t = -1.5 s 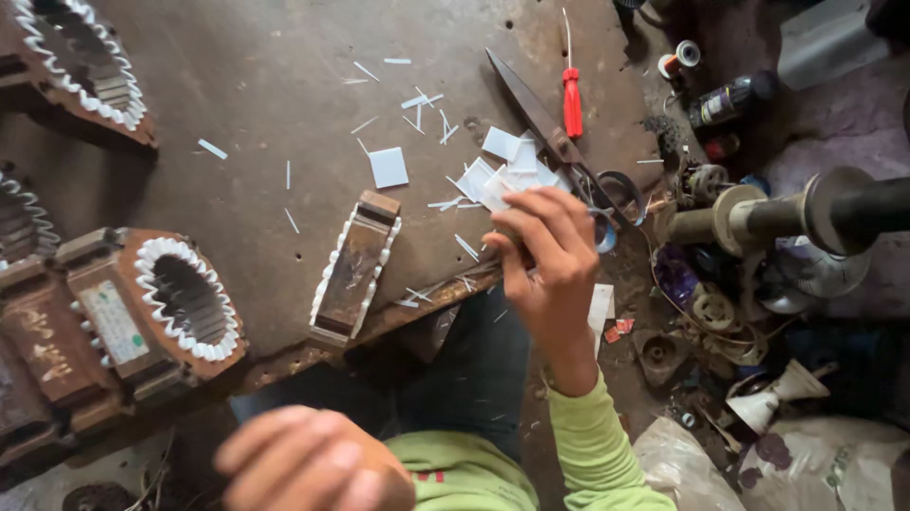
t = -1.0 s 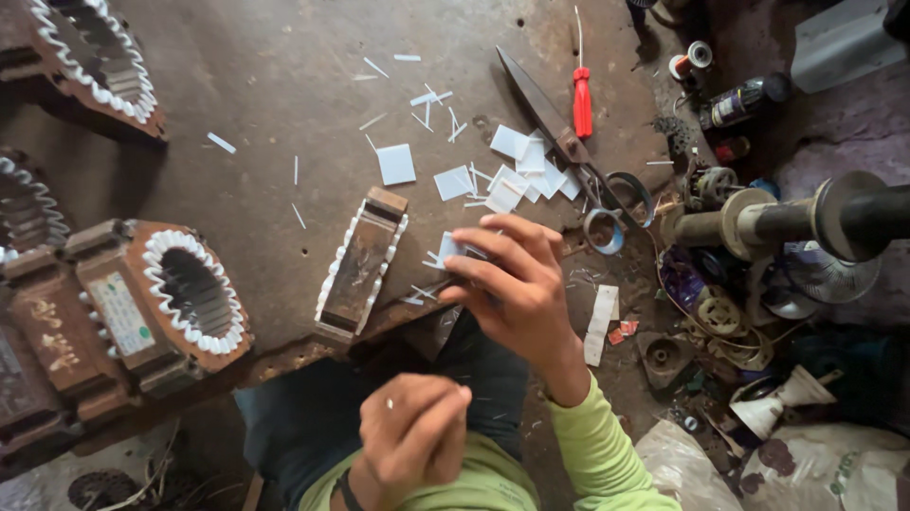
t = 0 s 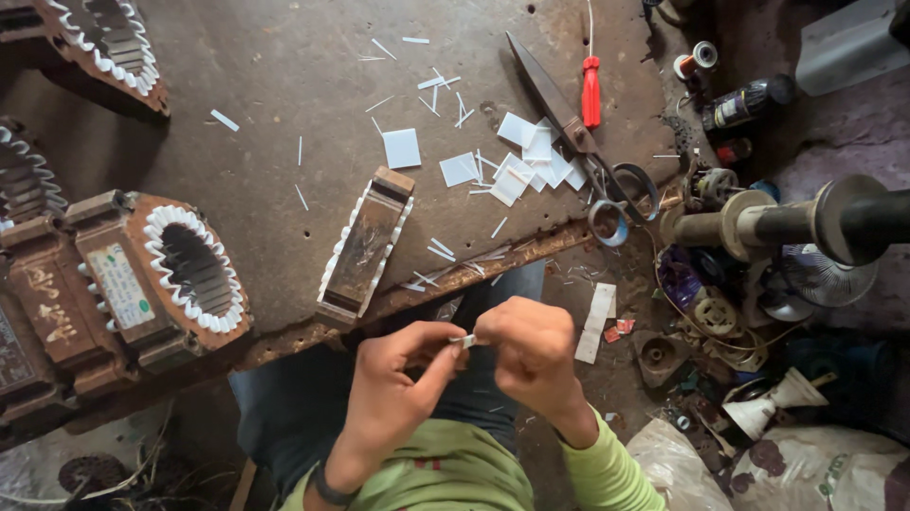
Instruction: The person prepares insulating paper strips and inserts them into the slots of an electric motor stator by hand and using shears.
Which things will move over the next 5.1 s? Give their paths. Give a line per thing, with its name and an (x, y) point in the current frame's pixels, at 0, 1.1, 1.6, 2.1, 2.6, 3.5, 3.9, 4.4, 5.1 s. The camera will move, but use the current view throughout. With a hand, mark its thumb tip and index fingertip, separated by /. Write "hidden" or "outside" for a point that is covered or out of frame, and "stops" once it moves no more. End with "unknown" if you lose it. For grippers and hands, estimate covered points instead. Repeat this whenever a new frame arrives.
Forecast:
stator core with white slot liners: (365, 244) (387, 243) (382, 247) (382, 248) (374, 239) (374, 239) (374, 239) (374, 239) (365, 242)
small white insulating paper piece: (468, 341) (395, 268) (399, 275) hidden hidden hidden hidden hidden hidden
small white insulating paper piece: (459, 169) (459, 169) (459, 169) (459, 169) (459, 246) (451, 342) (426, 346) (401, 263) hidden
left hand: (452, 347)/(454, 332) (391, 247)/(392, 203) (380, 257)/(384, 204) (366, 263)/(384, 201) (397, 242)/(374, 185) (445, 350)/(443, 336) (429, 357)/(440, 348) (316, 380)/(292, 320) (315, 303)/(338, 221)
right hand: (501, 343)/(483, 329) (410, 273)/(407, 258) (411, 282)/(415, 258) (408, 240)/(434, 204) (462, 266)/(454, 253) (482, 328)/(477, 323) (475, 348)/(444, 338) (431, 269)/(434, 256) (397, 254)/(404, 233)

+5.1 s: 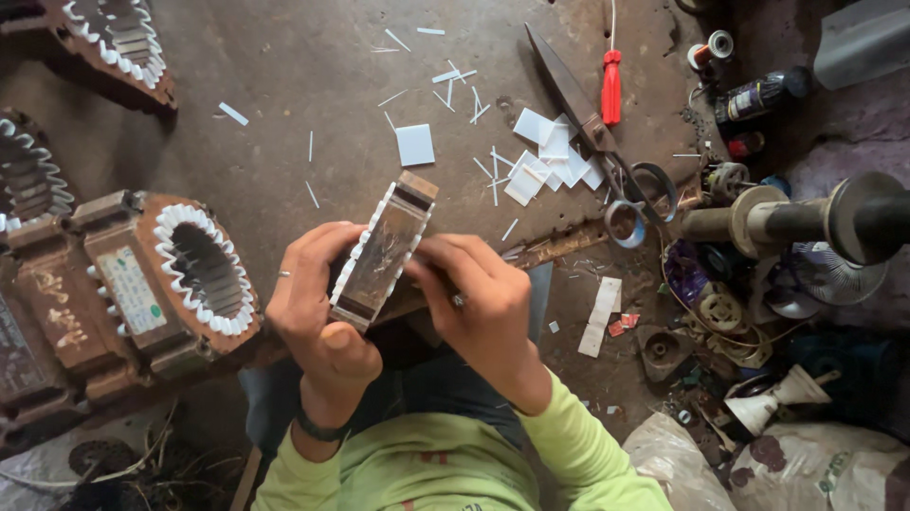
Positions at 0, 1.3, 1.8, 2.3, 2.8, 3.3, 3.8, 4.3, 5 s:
stator core with white slot liners: (382, 251) (382, 255) (382, 252) (382, 252) (382, 252) (398, 233) (413, 209) (404, 220) (383, 247)
small white insulating paper piece: (533, 126) (464, 253) (438, 356) (451, 360) (430, 371) (434, 232) (437, 234) hidden hidden
left hand: (338, 324)/(355, 230) (305, 327)/(332, 251) (417, 387)/(388, 351) (437, 369)/(431, 351) (424, 378)/(430, 369) (356, 319)/(368, 241) (387, 282)/(386, 201) (374, 292)/(385, 206) (335, 318)/(368, 245)
right hand: (413, 262)/(422, 242) (467, 260)/(469, 236) (477, 350)/(451, 340) (484, 354)/(469, 343) (459, 357)/(437, 355) (447, 240)/(444, 226) (443, 242)/(457, 219) (441, 208)/(477, 189) (477, 258)/(494, 205)

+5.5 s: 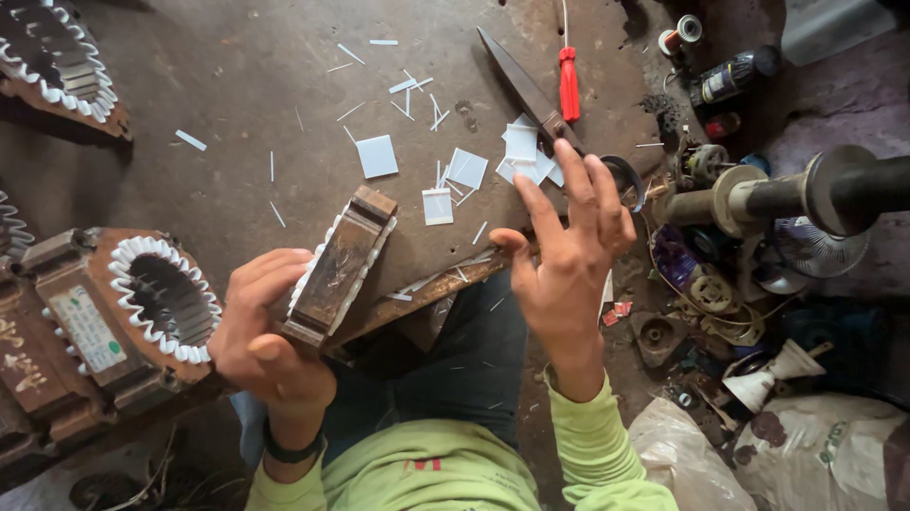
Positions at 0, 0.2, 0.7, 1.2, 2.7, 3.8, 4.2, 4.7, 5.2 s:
stator core with white slot liners: (340, 265) (338, 265) (340, 266) (340, 266) (362, 236) (368, 218) (368, 216) (367, 225) (345, 255)
small white insulating paper piece: (513, 172) (488, 208) (493, 247) (457, 352) (392, 253) (397, 244) hidden hidden hidden
left hand: (261, 344)/(302, 265) (251, 345)/(298, 268) (319, 412)/(281, 344) (448, 360)/(439, 347) (288, 321)/(320, 252) (319, 268)/(345, 206) (319, 265)/(349, 202) (310, 283)/(349, 213) (329, 382)/(310, 249)
right hand: (490, 230)/(512, 176) (484, 253)/(500, 209) (494, 253)/(507, 242) (481, 341)/(477, 335) (415, 258)/(410, 245) (402, 249)/(411, 226) (412, 231)/(414, 213) (418, 252)/(433, 230) (356, 302)/(342, 260)

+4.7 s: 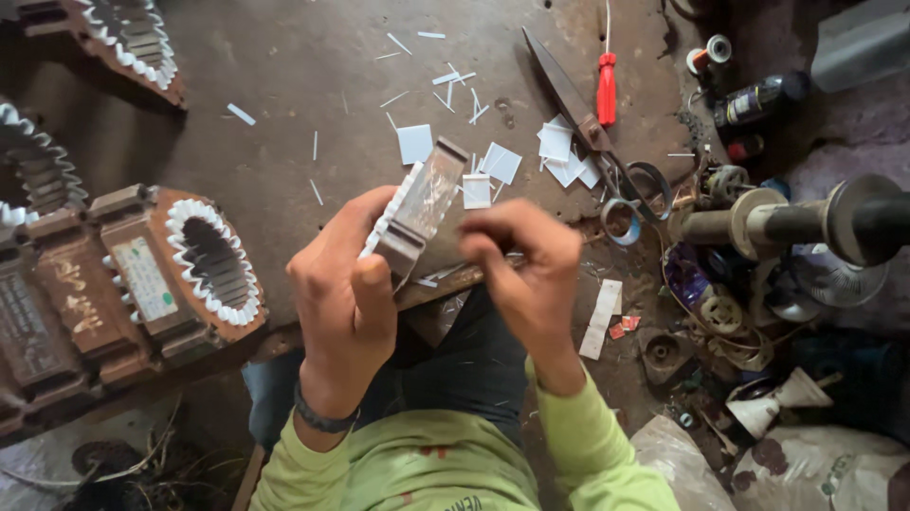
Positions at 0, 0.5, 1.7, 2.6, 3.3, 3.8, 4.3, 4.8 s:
stator core with white slot liners: (418, 209) (396, 234) (153, 48) stops
loose bunch of white paper squares: (564, 153) (564, 153) (547, 149) (509, 146) (474, 181) (469, 271) (471, 325) (389, 318)
large metal shears: (594, 135) (594, 135) (556, 123) (579, 88) stops
left hand: (374, 252)/(399, 197) (374, 350)/(356, 229) (360, 259)/(355, 274) (490, 207)/(487, 149) (476, 275)/(519, 269) (451, 274)/(479, 251) (437, 290)/(465, 281) (386, 300)/(383, 277)
right hand: (456, 241)/(470, 223) (403, 279)/(386, 241) (520, 134)/(551, 79) (517, 223)/(521, 158) (437, 223)/(443, 151) (459, 289)/(456, 251) (491, 353)/(492, 307) (480, 220)/(488, 210)

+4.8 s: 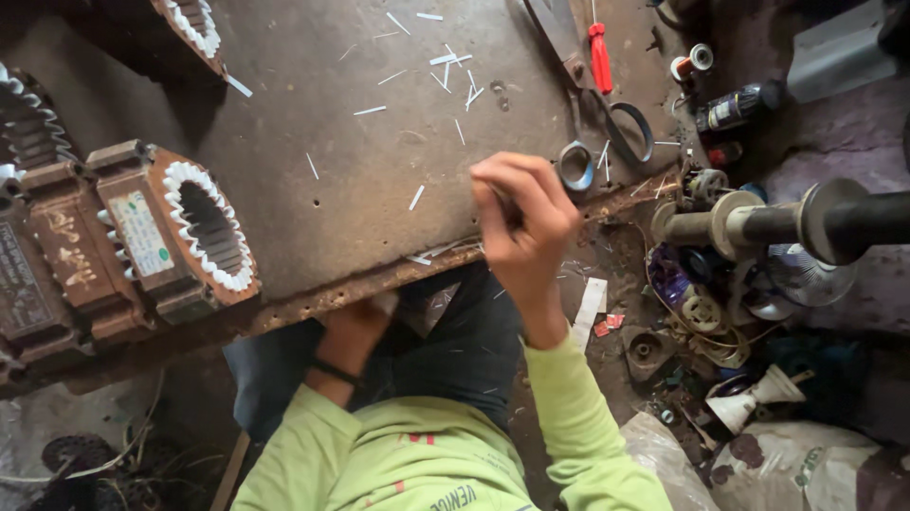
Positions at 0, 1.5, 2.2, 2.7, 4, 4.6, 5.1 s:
left hand: (381, 284)/(379, 262) (363, 234)/(351, 216) (378, 250)/(369, 231) (400, 260)/(394, 237) (381, 307)/(376, 291) (387, 315)/(383, 293) (396, 327)/(394, 305)
right hand: (479, 185)/(487, 173) (456, 167)/(466, 153) (454, 154)/(462, 141) (450, 153)/(456, 139) (456, 161)/(464, 148) (451, 163)/(460, 151) (443, 158)/(451, 146)

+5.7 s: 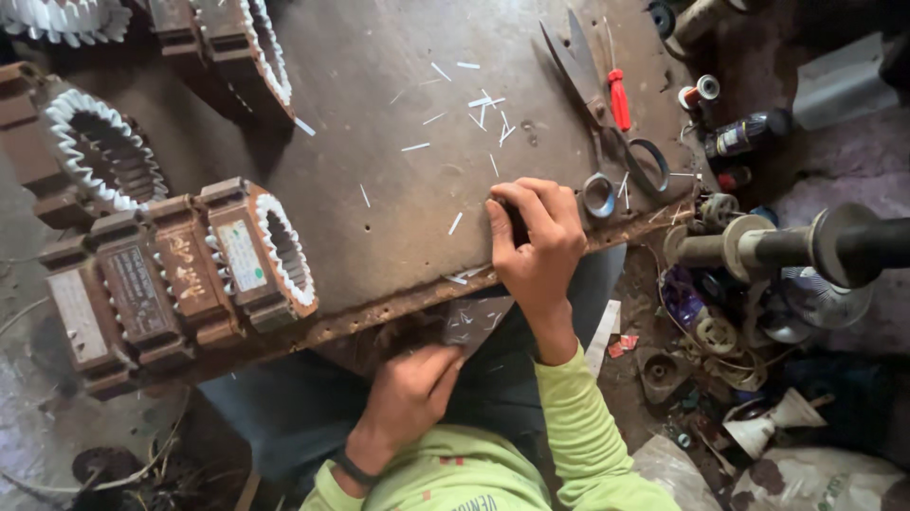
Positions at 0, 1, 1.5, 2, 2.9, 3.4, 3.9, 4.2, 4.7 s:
bare slotted stator core: hidden outside (470, 130) (493, 148) (505, 96) (488, 75) (459, 64) (393, 86) (395, 98)
stack of white insulating papers: hidden hidden (473, 108) (501, 127) (526, 90) (526, 90) (526, 90) (526, 90) (521, 82)
left hand: (458, 365)/(463, 350) (437, 235)/(436, 225) (440, 228)/(440, 215) (485, 179)/(474, 123) (501, 137)/(496, 96) (455, 80)/(461, 96) (411, 52)/(417, 94) (326, 76)/(365, 118) (321, 88)/(368, 117)
right hand: (491, 201)/(499, 190) outside (448, 199)/(539, 85) (453, 214)/(555, 132) (462, 155)/(586, 18) (475, 135)/outside (474, 193)/(550, 117) (418, 181)/(489, 89) (460, 153)/(467, 111)

